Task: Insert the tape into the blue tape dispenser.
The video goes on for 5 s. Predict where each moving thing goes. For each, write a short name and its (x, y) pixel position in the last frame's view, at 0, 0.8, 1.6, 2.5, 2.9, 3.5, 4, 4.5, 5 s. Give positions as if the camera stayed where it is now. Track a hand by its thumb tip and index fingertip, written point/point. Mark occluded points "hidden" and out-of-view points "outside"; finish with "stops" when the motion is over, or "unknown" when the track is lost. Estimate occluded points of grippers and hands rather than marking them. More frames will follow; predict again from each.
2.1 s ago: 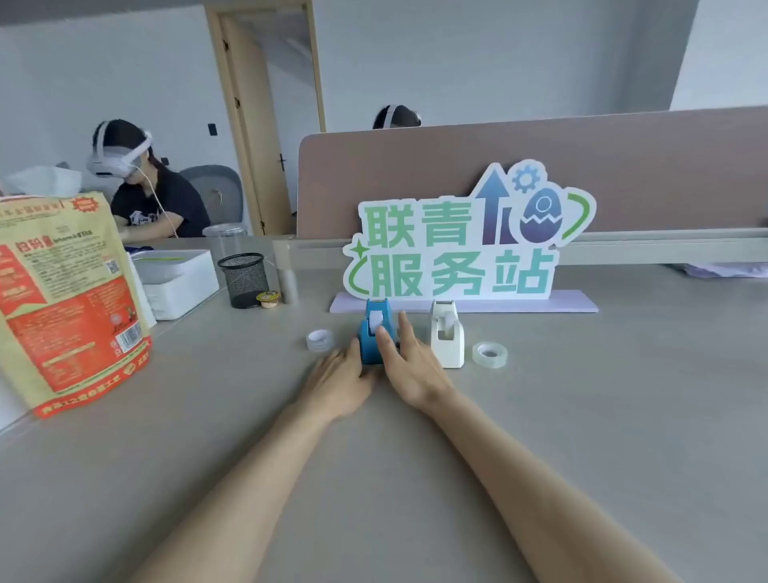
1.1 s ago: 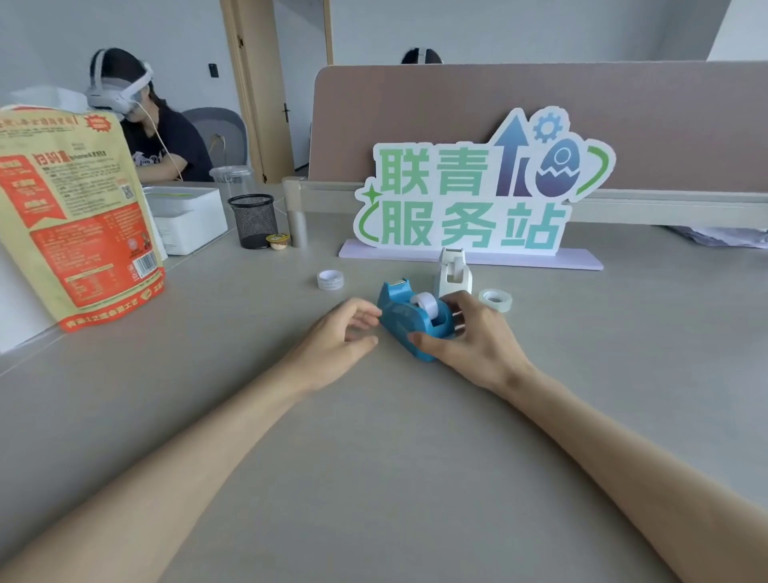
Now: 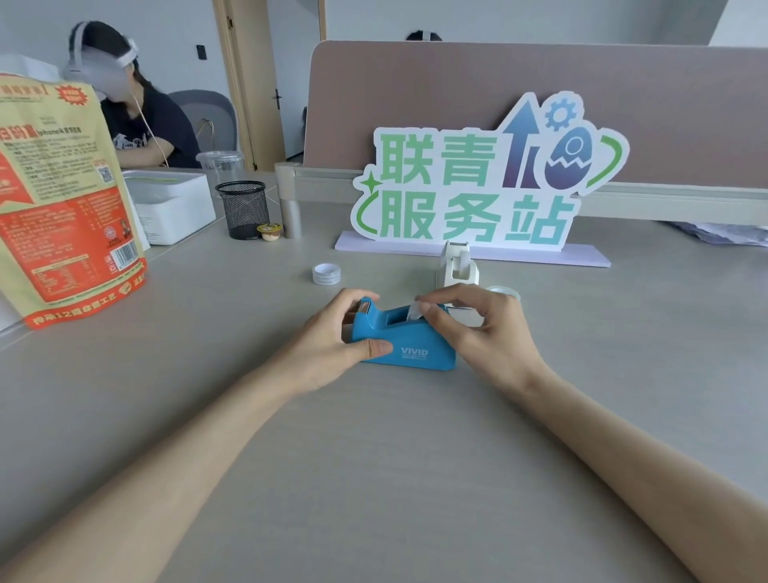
blue tape dispenser: (403, 338) (411, 321) stops
empty translucent tape core: (419, 310) (435, 344) (435, 337) (430, 358) stops
clear tape roll: (326, 274) (326, 274) (326, 274) (326, 274) (326, 274) (349, 277) (342, 283) (358, 263) (422, 306)
white plastic spindle: (415, 314) (435, 345) (403, 353) (427, 337) (432, 337) (427, 339) (425, 339) (437, 324) (446, 309)
left hand: (388, 342)/(382, 297) (439, 381)/(422, 344) (393, 365)/(394, 350) (337, 299)/(341, 286) (326, 294)/(326, 274) (349, 297)/(347, 255) (342, 279)/(335, 273) (341, 264)/(343, 236) (408, 306)/(417, 281)
right hand: (428, 307)/(419, 310) (446, 330)/(450, 328) (433, 344)/(437, 326) (428, 336)/(433, 327) (433, 338)/(437, 328) (429, 340)/(431, 330) (428, 339)/(428, 332) (439, 328)/(441, 318) (447, 320)/(456, 304)

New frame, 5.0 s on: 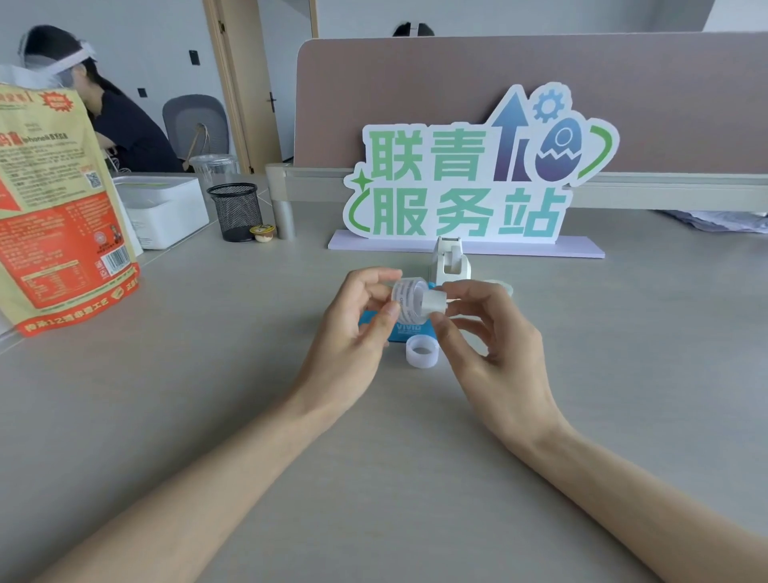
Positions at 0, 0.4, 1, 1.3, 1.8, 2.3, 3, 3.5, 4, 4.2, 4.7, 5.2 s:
clear tape roll: (410, 301) (416, 301) (427, 315) (431, 318) (426, 314) (426, 279) (415, 286) (413, 289) (411, 289) (410, 288) (407, 291) (395, 293)
white plastic spindle: (433, 303) (430, 305) (430, 322) (432, 327) (425, 321) (427, 285) (413, 293) (408, 293) (407, 294) (406, 293) hidden hidden
left hand: (396, 302)/(404, 276) (397, 304)/(413, 283) (402, 307)/(422, 293) (404, 299)/(396, 326) (399, 299)/(400, 312) (388, 270)/(387, 279) (387, 282)/(387, 289) (384, 283)/(385, 290) (383, 283)/(383, 290) (382, 282)/(383, 290) (383, 286)/(384, 292) (376, 283)/(379, 287)
right hand: (435, 314)/(443, 297) (432, 322)/(426, 301) (417, 327)/(438, 282) (417, 329)/(431, 306) (418, 322)/(429, 301) (433, 277)/(430, 258) (430, 288)/(416, 275) (437, 293)/(416, 288) (439, 296)/(415, 287) (432, 295)/(412, 288) (423, 289)/(409, 286) (411, 291)/(397, 289)

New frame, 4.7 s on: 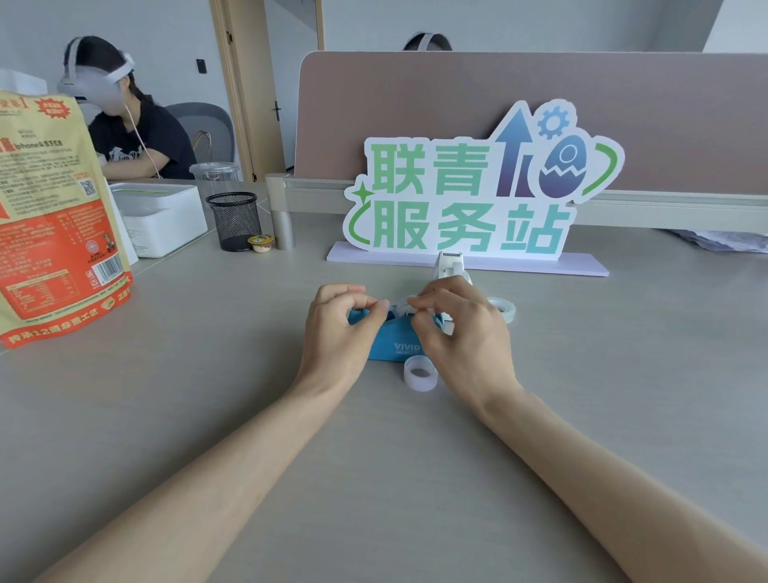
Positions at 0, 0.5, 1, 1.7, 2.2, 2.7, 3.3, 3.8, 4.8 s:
blue tape dispenser: (398, 338) (398, 338) (391, 338) (389, 338) (381, 336) (382, 335) (383, 335) (381, 332) (363, 310)
clear tape roll: (407, 310) (393, 312) (405, 307) (403, 307) (408, 305) (407, 306) (409, 305) (406, 307) (367, 287)
left hand: (382, 303)/(383, 309) (375, 300)/(377, 304) (371, 299)/(373, 303) (371, 298)/(370, 301) (340, 288)/(343, 295) (317, 289)/(318, 300) (341, 323)/(340, 332) (335, 330)/(327, 333) (376, 332)/(351, 311)
right hand: (423, 308)/(408, 304) (411, 310)/(396, 307) (426, 306)/(408, 303) (423, 310)/(412, 305) (421, 310)/(408, 293) (419, 311)/(408, 294) (418, 312)/(411, 287) (400, 319)/(417, 281) (368, 310)/(379, 289)

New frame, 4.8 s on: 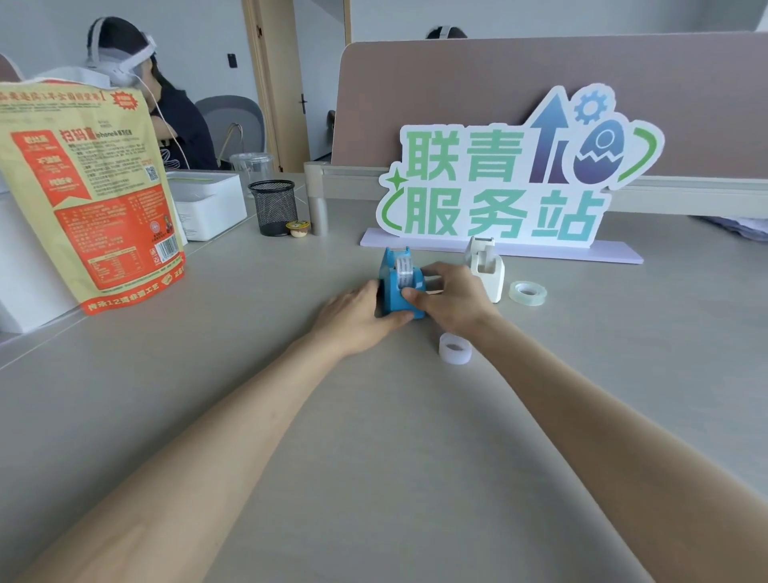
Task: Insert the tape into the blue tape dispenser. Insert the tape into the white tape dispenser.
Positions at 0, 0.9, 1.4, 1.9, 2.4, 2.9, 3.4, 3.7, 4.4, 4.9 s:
blue tape dispenser: (400, 288) (403, 267) stops
white tape dispenser: (486, 268) (486, 268) (486, 268) (484, 270) (478, 266) (475, 325) (465, 349) (472, 347) stops
empty translucent tape core: (455, 349) (455, 349) (443, 338) (362, 278) stops
clear tape roll: (404, 267) (402, 249) stops
thin whitish tape roll: (486, 256) (486, 256) (486, 256) (487, 269) (489, 284) (491, 302) (481, 323) (485, 319) (479, 322) (486, 320)
left hand: (412, 309)/(387, 290) (384, 284)/(365, 268) (450, 348)/(436, 343) (369, 278)/(361, 282) (370, 293)/(355, 269) (399, 327)/(421, 295) (417, 324)/(417, 337) (407, 324)/(424, 310) (451, 345)/(439, 299) (451, 344)/(439, 299)
right hand: (404, 289)/(414, 271) (425, 284)/(426, 282) (498, 309)/(491, 295) (488, 291)/(495, 263) (472, 279)/(512, 235) (490, 352)/(499, 312) (506, 372)/(488, 320) (511, 366)/(491, 300) (488, 321)/(467, 317) (509, 314)/(478, 307)

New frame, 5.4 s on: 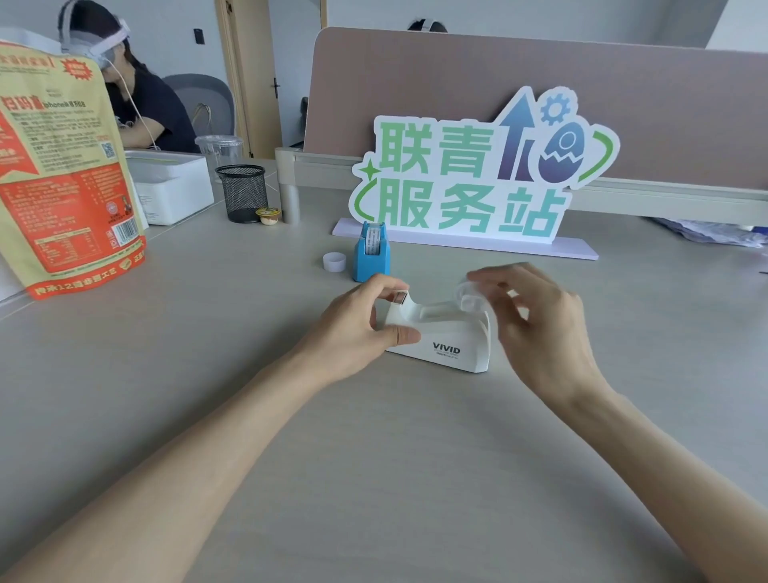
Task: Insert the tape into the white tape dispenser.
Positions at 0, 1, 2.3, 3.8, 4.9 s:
white tape dispenser: (440, 334) (456, 328) stops
greenish clear tape roll: (498, 282) (498, 282) (520, 285) (467, 304) (466, 303)
thin whitish tape roll: (472, 297) (456, 336) (456, 364) stops
white plastic spindle: (472, 301) (437, 329) (438, 320) (453, 302) (452, 301)
left hand: (419, 330)/(408, 287) (443, 338)/(432, 319) (443, 321)/(438, 315) (452, 312)/(454, 291) (450, 310)/(450, 289)
right hand: (493, 288)/(470, 281) (455, 322)/(454, 310) (521, 284)/(530, 273) (477, 322)/(473, 304) (483, 313)/(474, 301)

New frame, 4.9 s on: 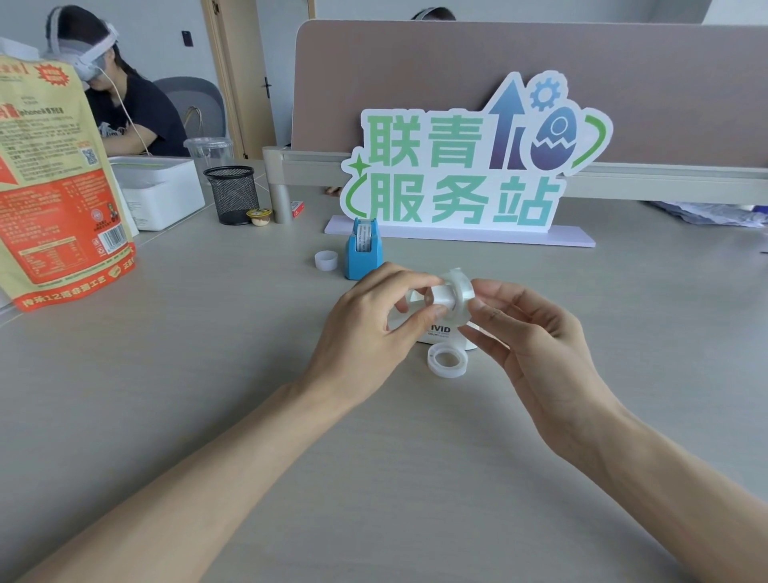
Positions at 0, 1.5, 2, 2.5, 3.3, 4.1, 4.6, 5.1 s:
greenish clear tape roll: (457, 297) (447, 303) (459, 299) (456, 293) (460, 296) (464, 296) (467, 305) (457, 276)
white plastic spindle: (442, 296) (445, 311) (457, 303) (458, 297) (460, 304) (464, 302) (463, 310) (463, 275)
left hand: (440, 305)/(440, 284) (462, 332)/(432, 283) (454, 306)/(451, 300) (455, 304)/(450, 294) (456, 305)/(446, 302) (464, 301)/(454, 291) (446, 282)/(440, 298) (425, 257)/(422, 271)
right hand: (474, 307)/(465, 295) (459, 314)/(444, 307) (472, 300)/(455, 293) (469, 305)/(457, 282) (468, 305)/(463, 294) (470, 301)/(467, 289) (458, 317)/(461, 289) (463, 282)/(464, 255)

